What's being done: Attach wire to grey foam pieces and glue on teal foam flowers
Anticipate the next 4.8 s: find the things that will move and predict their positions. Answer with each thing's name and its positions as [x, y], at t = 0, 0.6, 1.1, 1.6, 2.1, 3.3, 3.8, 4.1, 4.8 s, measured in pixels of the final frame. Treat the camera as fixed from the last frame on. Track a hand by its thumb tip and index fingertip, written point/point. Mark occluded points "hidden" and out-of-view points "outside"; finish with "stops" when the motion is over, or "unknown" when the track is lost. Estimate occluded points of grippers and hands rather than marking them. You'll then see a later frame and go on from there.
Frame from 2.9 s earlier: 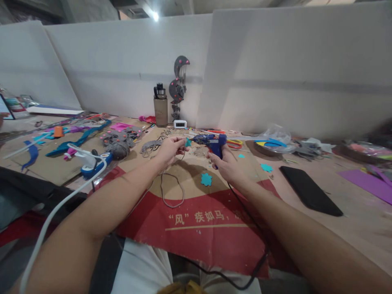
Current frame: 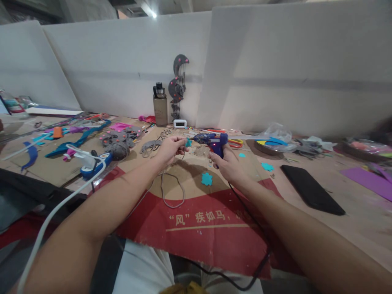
blue hot glue gun: hidden [219, 146] [218, 155] [228, 155] [228, 155] [228, 155] hidden hidden hidden
teal foam flower on grey string: [188, 143] [190, 144] [192, 146] [199, 151] stops
left hand: [189, 140]/[187, 142] [189, 142]/[188, 143] [192, 144]/[191, 145] [198, 150]/[199, 149] [198, 150]/[200, 150] [203, 148]/[202, 151] [203, 147]/[201, 149] stops

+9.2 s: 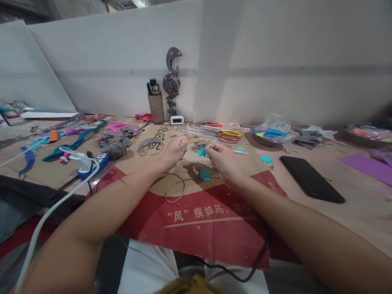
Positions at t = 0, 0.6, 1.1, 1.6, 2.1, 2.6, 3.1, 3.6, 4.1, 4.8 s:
blue hot glue gun: hidden hidden hidden hidden hidden hidden [221, 153] [217, 151] [220, 130] [213, 130]
teal foam flower on grey string: [202, 151] [202, 151] [201, 152] [202, 152] [200, 150] [195, 146] [172, 126] [183, 132] stops
right hand: [204, 148]/[206, 152] [205, 148]/[207, 152] [204, 148]/[206, 152] [203, 148]/[205, 153] [202, 148]/[202, 150] [202, 147]/[203, 150] [175, 195]/[171, 196] [215, 155]/[224, 156] [219, 142]/[221, 142] [208, 144]/[209, 134]

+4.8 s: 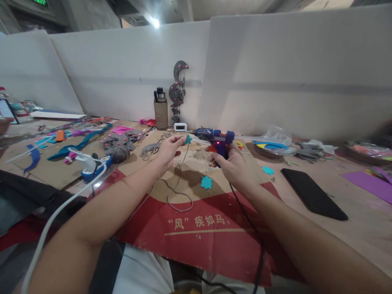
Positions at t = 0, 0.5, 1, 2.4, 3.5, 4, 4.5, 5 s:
blue hot glue gun: [217, 139] [214, 141] [212, 143] [212, 143] [214, 143] [215, 143] [223, 141] [217, 157]
teal foam flower on grey string: [188, 140] [188, 140] [188, 140] [189, 141] [190, 140] [190, 139] [192, 142] [197, 144]
left hand: [187, 137]/[185, 139] [188, 137]/[186, 139] [188, 137]/[186, 139] [188, 138]/[187, 139] [187, 138]/[187, 139] [188, 137]/[187, 138] [191, 140]/[189, 141] [195, 143]/[196, 144]
right hand: [212, 153]/[214, 143] [212, 152]/[213, 138] [210, 153]/[212, 138] [210, 154]/[210, 142] [210, 154]/[211, 143] [212, 153]/[214, 141] [217, 150]/[218, 149] [217, 152]/[222, 155]

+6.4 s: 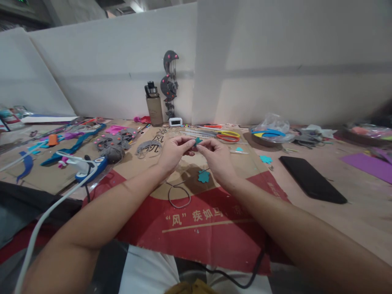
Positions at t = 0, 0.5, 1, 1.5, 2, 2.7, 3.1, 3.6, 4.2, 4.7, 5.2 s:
teal foam flower on grey string: [198, 141] [197, 141] [198, 142] [196, 143] [195, 145] [196, 147] [197, 149] [198, 150] [197, 157] stops
left hand: [198, 141]/[196, 141] [197, 140]/[196, 140] [198, 142]/[197, 142] [196, 142]/[195, 143] [195, 141]/[193, 143] [196, 145]/[196, 147] [195, 147]/[197, 148] [195, 150]/[199, 151] [198, 153]/[199, 154] [199, 153]/[198, 154] [199, 152]/[200, 151]
right hand: [198, 145]/[198, 148] [198, 143]/[196, 144] [198, 145]/[197, 150] [197, 146]/[194, 151] [199, 144]/[200, 147] [200, 145]/[201, 147] [201, 146]/[200, 147] [201, 149]/[200, 150] [201, 152]/[203, 155] stops

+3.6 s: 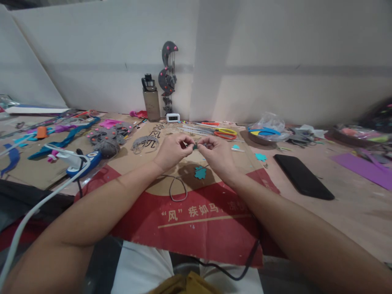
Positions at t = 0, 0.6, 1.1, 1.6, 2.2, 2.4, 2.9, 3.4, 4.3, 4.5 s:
right hand: [198, 145]/[197, 147] [198, 149]/[200, 151] [197, 149]/[198, 150] [199, 148]/[200, 150] [199, 148]/[199, 150] [198, 148]/[199, 150] [199, 150]/[199, 152] [202, 149]/[201, 151] stops

